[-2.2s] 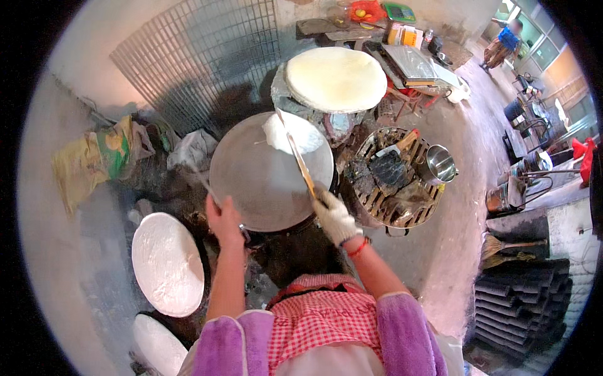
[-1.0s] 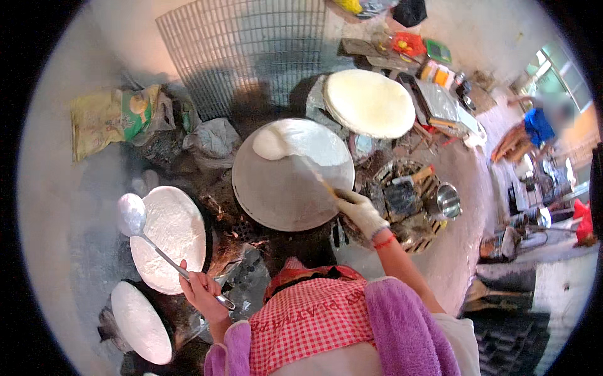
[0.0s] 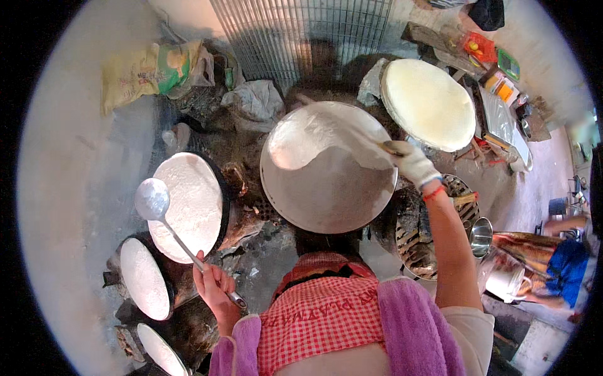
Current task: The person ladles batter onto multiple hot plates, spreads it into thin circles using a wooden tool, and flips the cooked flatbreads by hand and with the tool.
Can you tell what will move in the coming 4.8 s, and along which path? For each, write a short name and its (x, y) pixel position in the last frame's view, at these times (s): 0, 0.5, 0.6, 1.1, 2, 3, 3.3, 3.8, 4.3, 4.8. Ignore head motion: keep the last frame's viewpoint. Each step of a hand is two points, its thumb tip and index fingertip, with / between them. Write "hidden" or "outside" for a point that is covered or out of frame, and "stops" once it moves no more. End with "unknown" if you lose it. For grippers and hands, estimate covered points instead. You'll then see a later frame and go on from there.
long metal ladle: (177, 240) (201, 204) (214, 201) (257, 234) (174, 278) (208, 292) (215, 314) (204, 308) (237, 254) (303, 256)
long wooden spreader: (353, 130) (313, 157) (324, 174) (325, 200) (291, 217) (376, 181) (397, 176) (375, 196) (335, 196) (327, 222)
left hand: (204, 265)/(200, 252) (217, 242)/(211, 228) (226, 245)/(216, 228) (261, 279)/(251, 259) (183, 301)/(189, 291) (221, 312)/(225, 298) (233, 335)/(235, 319) (220, 325)/(222, 311) (239, 283)/(247, 269) (311, 262)/(321, 258)
right hand: (389, 154)/(387, 145) (367, 177)/(358, 165) (385, 192)/(377, 180) (376, 226)/(370, 211) (297, 253)/(294, 255) (389, 217)/(388, 215) (407, 223)/(406, 208) (376, 234)/(379, 220) (357, 236)/(356, 223) (345, 250)/(339, 240)

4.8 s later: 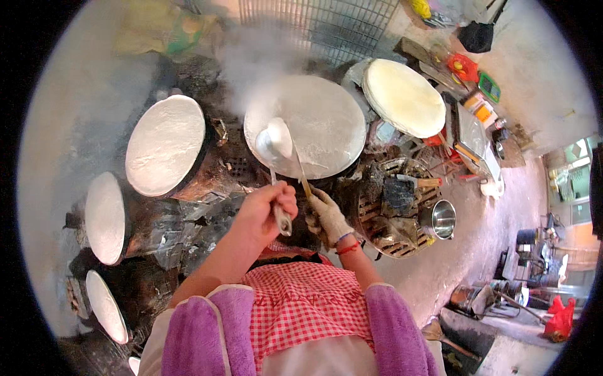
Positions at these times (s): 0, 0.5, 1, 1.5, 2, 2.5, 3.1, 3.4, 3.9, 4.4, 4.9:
long metal ladle: (273, 175) (213, 164) (175, 313) (169, 375) (120, 350) (93, 297) (101, 300) (102, 315) (101, 324) (120, 352) (116, 348)
long wooden spreader: (299, 167) (288, 170) (234, 225) (130, 281) (97, 262) (115, 272) (101, 275) (105, 290) (91, 276) (98, 273) (108, 276)
left hand: (280, 181)/(289, 182) (201, 208)/(224, 185) (185, 329)/(185, 321) outside (133, 369)/(128, 355) (99, 310)/(96, 298) (106, 303)/(106, 297) (108, 321)/(105, 314) (107, 333)/(105, 326) (128, 363)/(124, 355) (127, 361)/(123, 353)
right hand: (312, 196)/(307, 190) (323, 192)/(319, 179) (276, 250)/(272, 235) (159, 284)/(150, 275) (111, 259)/(109, 256) (133, 270)/(126, 263) (115, 278)/(114, 273) (116, 288)/(116, 283) (109, 272)/(101, 268) (112, 269)/(111, 265) (122, 278)/(117, 274)

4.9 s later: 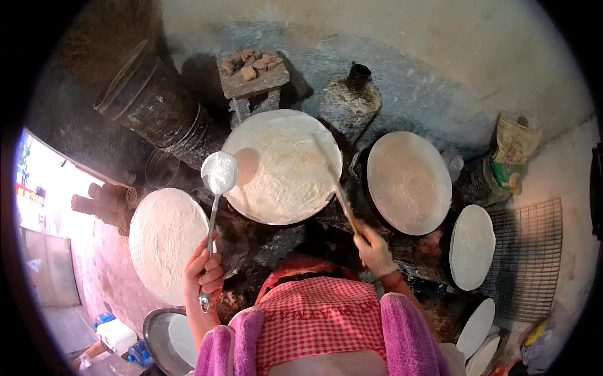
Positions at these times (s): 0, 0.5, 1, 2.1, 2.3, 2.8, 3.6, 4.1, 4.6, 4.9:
long metal ladle: (213, 216) (209, 232) (210, 232) (213, 220) (212, 200) (193, 193) (213, 222) (194, 248) (174, 305) (168, 308)
long wooden spreader: (339, 190) (304, 147) (313, 156) (303, 127) (298, 154) (303, 153) (407, 171) (309, 103) (313, 106) (314, 162)
left hand: (203, 252)/(211, 233) (202, 267)/(208, 247) (203, 269)/(209, 247) (211, 265)/(213, 242) (204, 244)/(213, 222) (195, 256)/(201, 224) (203, 268)/(210, 243) (188, 302)/(200, 269) (181, 344)/(183, 319) (176, 345)/(176, 322)
right hand: (357, 234)/(357, 219) (329, 182)/(329, 172) (335, 196)/(336, 186) (321, 167)/(321, 156) (319, 185)/(318, 171) (319, 184)/(318, 174) (393, 200)/(396, 188) (333, 141)/(332, 142) (336, 144)/(337, 142) (326, 204)/(325, 202)

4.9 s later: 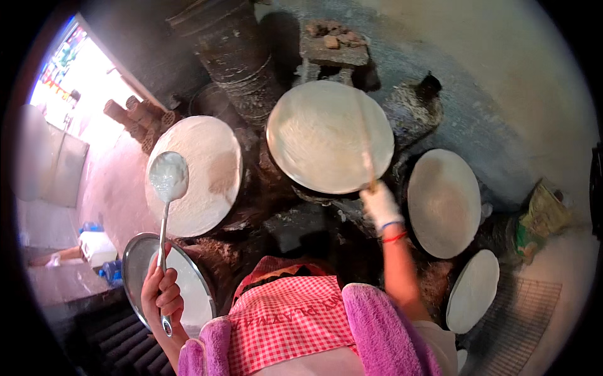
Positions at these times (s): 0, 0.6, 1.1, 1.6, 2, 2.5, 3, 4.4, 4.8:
long metal ladle: (164, 228) (207, 205) (230, 185) (275, 166) (304, 135) (340, 105) (333, 100) (123, 300) (156, 324)
long wooden spreader: (367, 146) (316, 177) (346, 203) (368, 205) (351, 208) (388, 174) (390, 166) (300, 191) (243, 126)
left hand: (155, 270)/(165, 246) (185, 240)/(205, 219) (206, 221)/(228, 199) (252, 198)/(273, 177) (278, 159)/(300, 145) (327, 114)/(343, 113) (308, 122)/(324, 112) (138, 328)/(138, 309) (161, 344)/(163, 330)
right hand: (363, 190)/(362, 188) (344, 227)/(346, 210) (378, 257)/(381, 242) (403, 254)/(404, 235) (393, 256)/(393, 242) (395, 240)/(398, 225) (398, 222)/(396, 213) (303, 244)/(306, 242) (263, 171)/(269, 170)

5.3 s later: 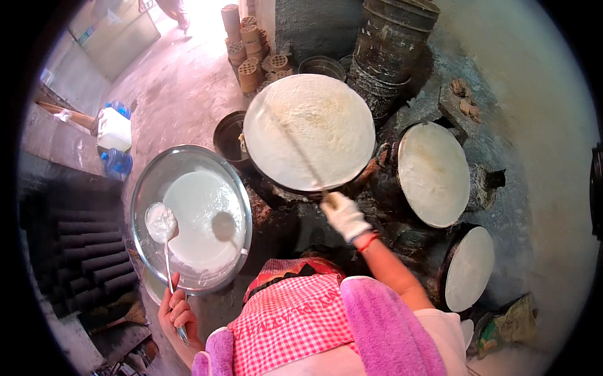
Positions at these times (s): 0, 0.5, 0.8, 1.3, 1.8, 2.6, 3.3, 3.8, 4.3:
long metal ladle: (169, 265) (141, 244) (193, 251) (194, 264) (193, 274) (166, 253) (360, 374) outside outside
long wooden spreader: (300, 152) (416, 115) (364, 73) (376, 85) (367, 68) (510, 176) outside outside outside
thin round flatbread: (309, 133) (309, 133) (306, 133) (307, 133) (308, 131) (380, 192) outside outside outside
left hand: (165, 292)/(176, 274) (150, 293)/(158, 266) (183, 282)/(201, 264) (192, 294)/(205, 274) (199, 321)/(207, 296) (164, 278)/(173, 264) (343, 374)/outside outside outside
right hand: (324, 201)/(325, 197) (383, 141)/(384, 136) (368, 117)/(370, 105) (366, 123)/(369, 111) (361, 106)/(361, 100) (452, 230)/(458, 221) outside outside outside

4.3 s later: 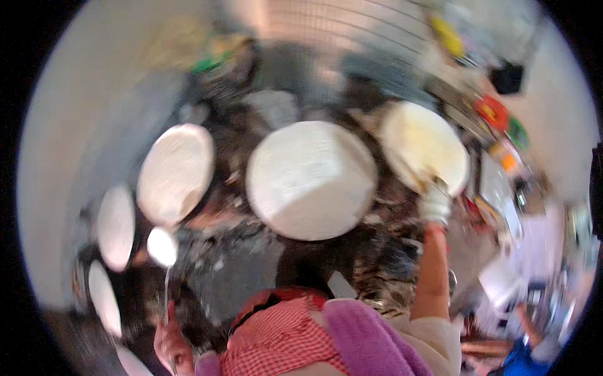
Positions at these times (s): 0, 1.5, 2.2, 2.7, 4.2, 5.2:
long metal ladle: (168, 287) (128, 357) outside outside outside outside
long wooden spreader: (396, 155) (127, 327) (117, 335) (124, 341) (134, 354) (145, 356)
left hand: (176, 311)/(187, 296) (132, 358)/(132, 356) outside outside outside outside
right hand: (430, 191)/(427, 182) (139, 321)/(134, 319) (128, 333)/(127, 329) (131, 339)/(131, 334) (129, 339)/(130, 337) (129, 331)/(129, 334)

